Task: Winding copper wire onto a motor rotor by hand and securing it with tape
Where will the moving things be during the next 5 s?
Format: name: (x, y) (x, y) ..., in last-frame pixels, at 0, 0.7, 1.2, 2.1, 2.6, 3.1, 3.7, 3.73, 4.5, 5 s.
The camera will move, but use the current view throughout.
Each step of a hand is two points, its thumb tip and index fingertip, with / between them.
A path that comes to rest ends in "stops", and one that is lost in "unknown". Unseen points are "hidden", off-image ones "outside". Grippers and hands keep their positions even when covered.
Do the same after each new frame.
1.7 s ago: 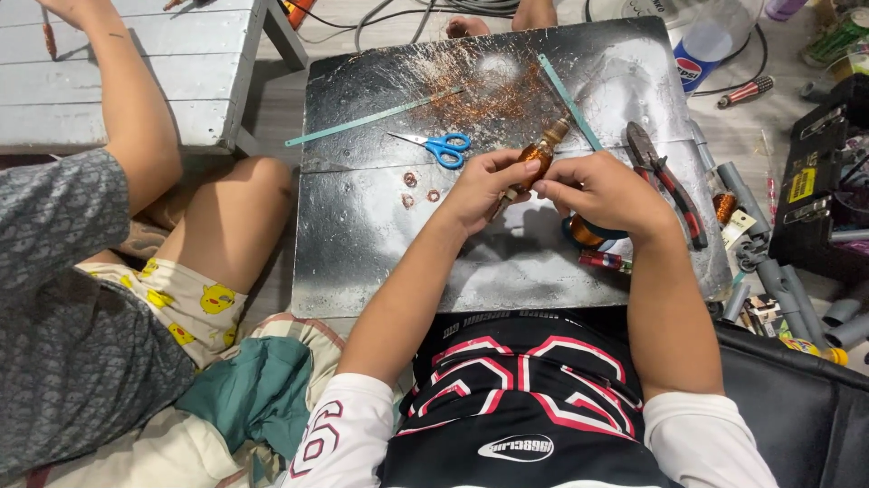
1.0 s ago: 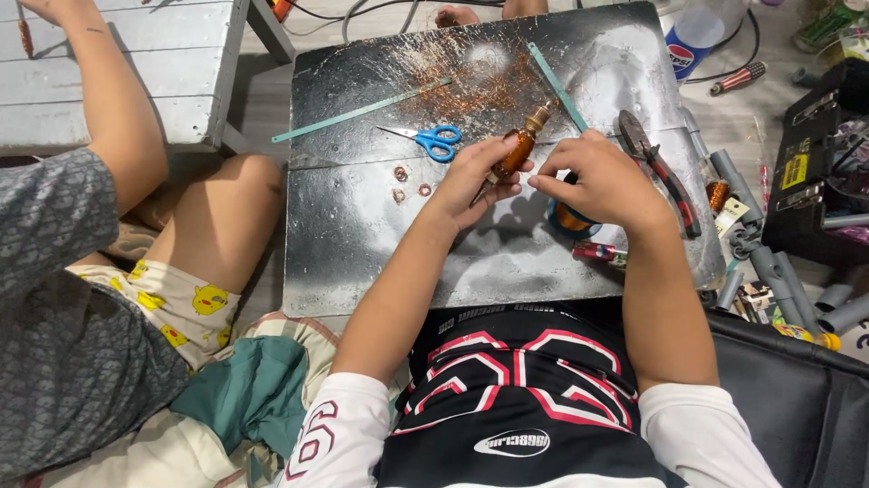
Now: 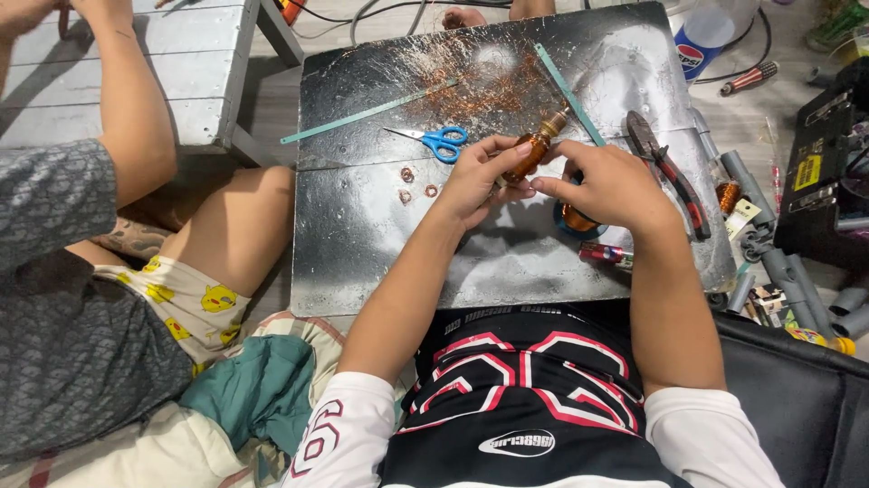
copper-wound motor rotor: (527, 157) (536, 150) (521, 137) (515, 137) (516, 138) (516, 141) (516, 141) (516, 145) (517, 147) (519, 169)
paint-stained black and silver work board: (497, 168) (497, 168) (497, 168) (497, 168) (497, 168) (490, 164) (496, 164) (496, 166) (472, 163) (472, 163)
left hand: (526, 147)/(525, 145) (540, 172)/(533, 150) (527, 149)/(519, 116) (519, 149)/(516, 118) (517, 152)/(516, 120) (518, 154)/(518, 122) (517, 153)/(517, 123) (517, 154)/(518, 124) (515, 152)/(517, 127) (514, 172)/(523, 147)
right hand: (537, 184)/(550, 167) (544, 178)/(566, 181) (578, 168)/(576, 165) (678, 145)/(688, 143) (711, 149)/(726, 120) (701, 152)/(697, 158) (702, 153)/(701, 163) (701, 154)/(700, 162) (638, 39)/(628, 17) (563, 32)/outside

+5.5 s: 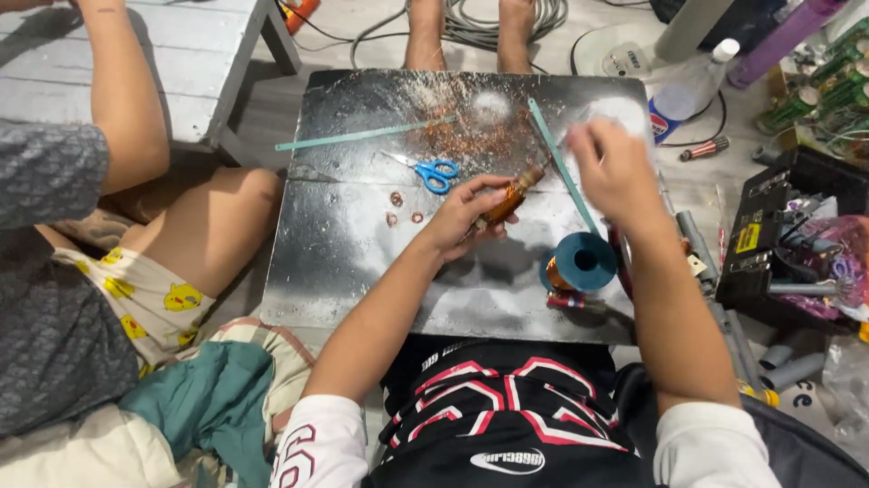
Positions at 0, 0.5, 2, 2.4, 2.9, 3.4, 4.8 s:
copper-wound motor rotor: (504, 203) (508, 197) (516, 201) (519, 206) (521, 204) (523, 204) (509, 197)
left hand: (502, 192)/(513, 178) (500, 185)/(513, 178) (523, 194)/(528, 188) (520, 192)/(522, 192) (528, 207)/(528, 194) (526, 202)/(522, 190) (517, 196)/(510, 192)
right hand: (572, 131)/(576, 148) (523, 235)/(523, 222) (543, 229)/(543, 238) (542, 229)/(545, 238) (542, 230)/(541, 237) (542, 232)/(542, 235) (585, 201)/(591, 205)

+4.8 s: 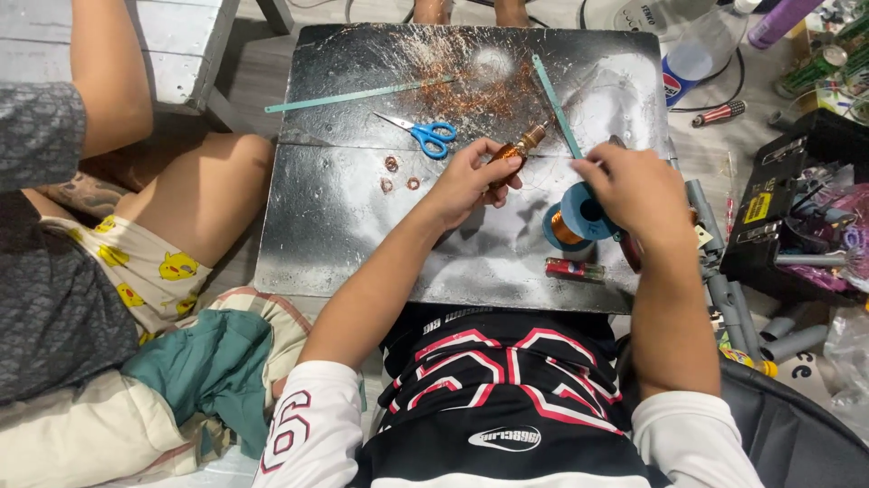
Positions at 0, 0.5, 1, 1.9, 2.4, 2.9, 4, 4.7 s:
right hand: (589, 163)/(595, 168) (593, 379)/(600, 361) unknown

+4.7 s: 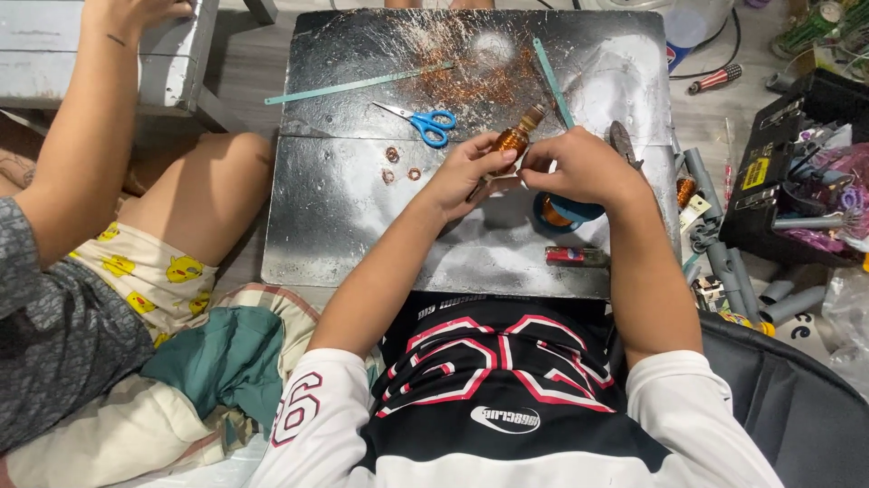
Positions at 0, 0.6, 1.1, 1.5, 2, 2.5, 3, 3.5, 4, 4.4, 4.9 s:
copper-wound motor rotor: (508, 148) (513, 151) (511, 150) (499, 141) (461, 124) (457, 125) (476, 131) (483, 138) (490, 137) (494, 141) (493, 147)
blue spool of copper wire: (562, 210) (562, 210) (562, 210) (562, 210) (568, 183) (573, 188) stops
left hand: (515, 150)/(514, 142) (507, 139)/(512, 147) (513, 147)/(512, 134) (502, 138)/(496, 140) (458, 114)/(471, 108) (456, 123)/(465, 113) (459, 124)/(478, 121) (477, 121)/(500, 125) (473, 121)/(496, 126) (475, 118)/(498, 127) (502, 147)/(503, 135)
right hand: (519, 178)/(529, 174) (522, 176)/(530, 176) (518, 180)/(531, 179) (524, 163)/(526, 162) (552, 159)/(552, 147) (521, 150)/(513, 132) (515, 132)/(542, 166) (507, 143)/(535, 168) (519, 140)/(534, 166) (515, 146)/(527, 164) (514, 168)/(526, 173)

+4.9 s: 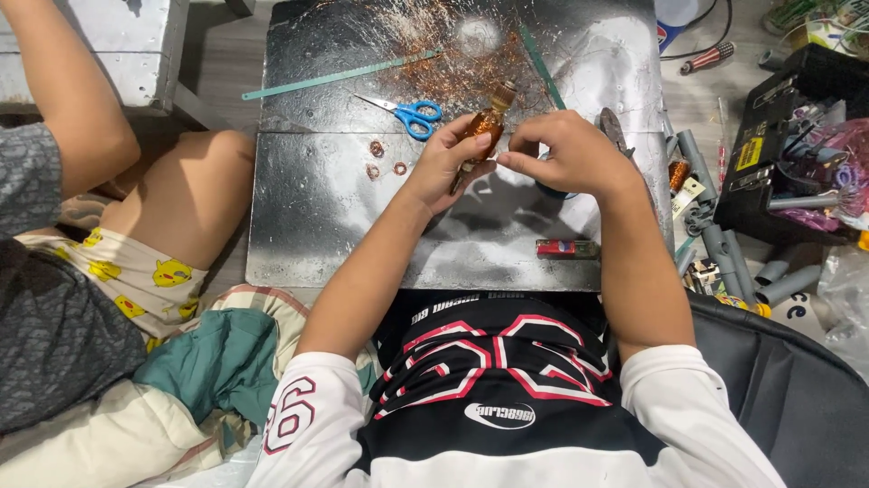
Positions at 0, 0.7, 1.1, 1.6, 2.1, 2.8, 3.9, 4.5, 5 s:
copper-wound motor rotor: (481, 136) (481, 134) (490, 136) (480, 135) (484, 139) (496, 144) (494, 141) (489, 135) (468, 120)
left hand: (489, 135)/(490, 123) (487, 127)/(484, 124) (478, 117)/(492, 109) (482, 121)/(488, 119) (476, 117)/(486, 120) (498, 148)/(493, 136) (498, 141)/(493, 125) (494, 138)/(486, 125) (477, 126)/(469, 111)
right hand: (502, 157)/(515, 162) (514, 148)/(520, 149) (508, 150)/(523, 152) (505, 157)/(512, 154) (500, 154)/(501, 115) (511, 162)/(485, 119) (506, 162)/(476, 121) (495, 158)/(488, 110) (551, 131)/(557, 112)

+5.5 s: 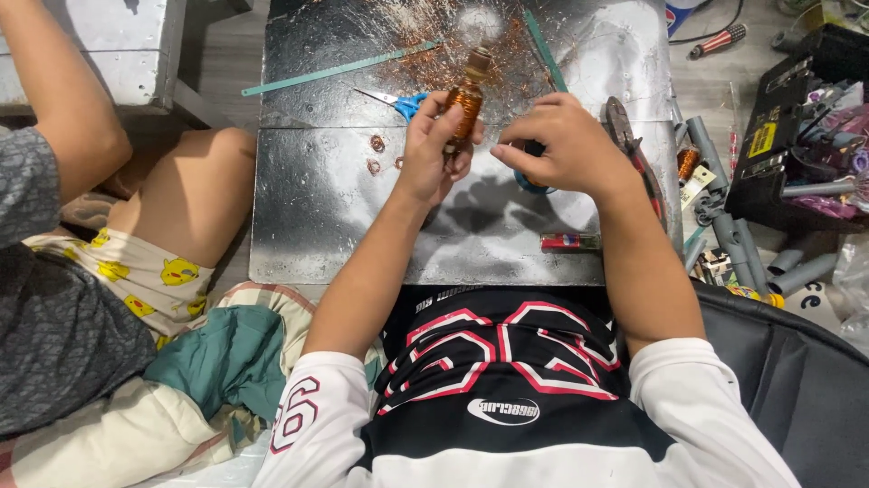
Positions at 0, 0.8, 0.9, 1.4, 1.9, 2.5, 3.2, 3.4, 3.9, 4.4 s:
copper-wound motor rotor: (460, 115) (461, 113) (463, 116) (466, 115) (473, 119) stops
left hand: (458, 111)/(463, 102) (465, 124)/(459, 101) (467, 125)/(463, 101) (465, 110)/(465, 101) (464, 109)/(467, 113) (476, 118)/(473, 115) (476, 118)/(473, 117) (476, 118)/(473, 118) (475, 117)/(473, 120) (482, 126)/(475, 121)
right hand: (501, 152)/(508, 150) (499, 140)/(512, 138) (501, 140)/(513, 135) (504, 139)/(509, 140) (511, 141)/(522, 137) (508, 143)/(521, 142) (508, 145)/(522, 143) (508, 145)/(522, 143) (509, 145)/(521, 144) (509, 150)/(532, 143)

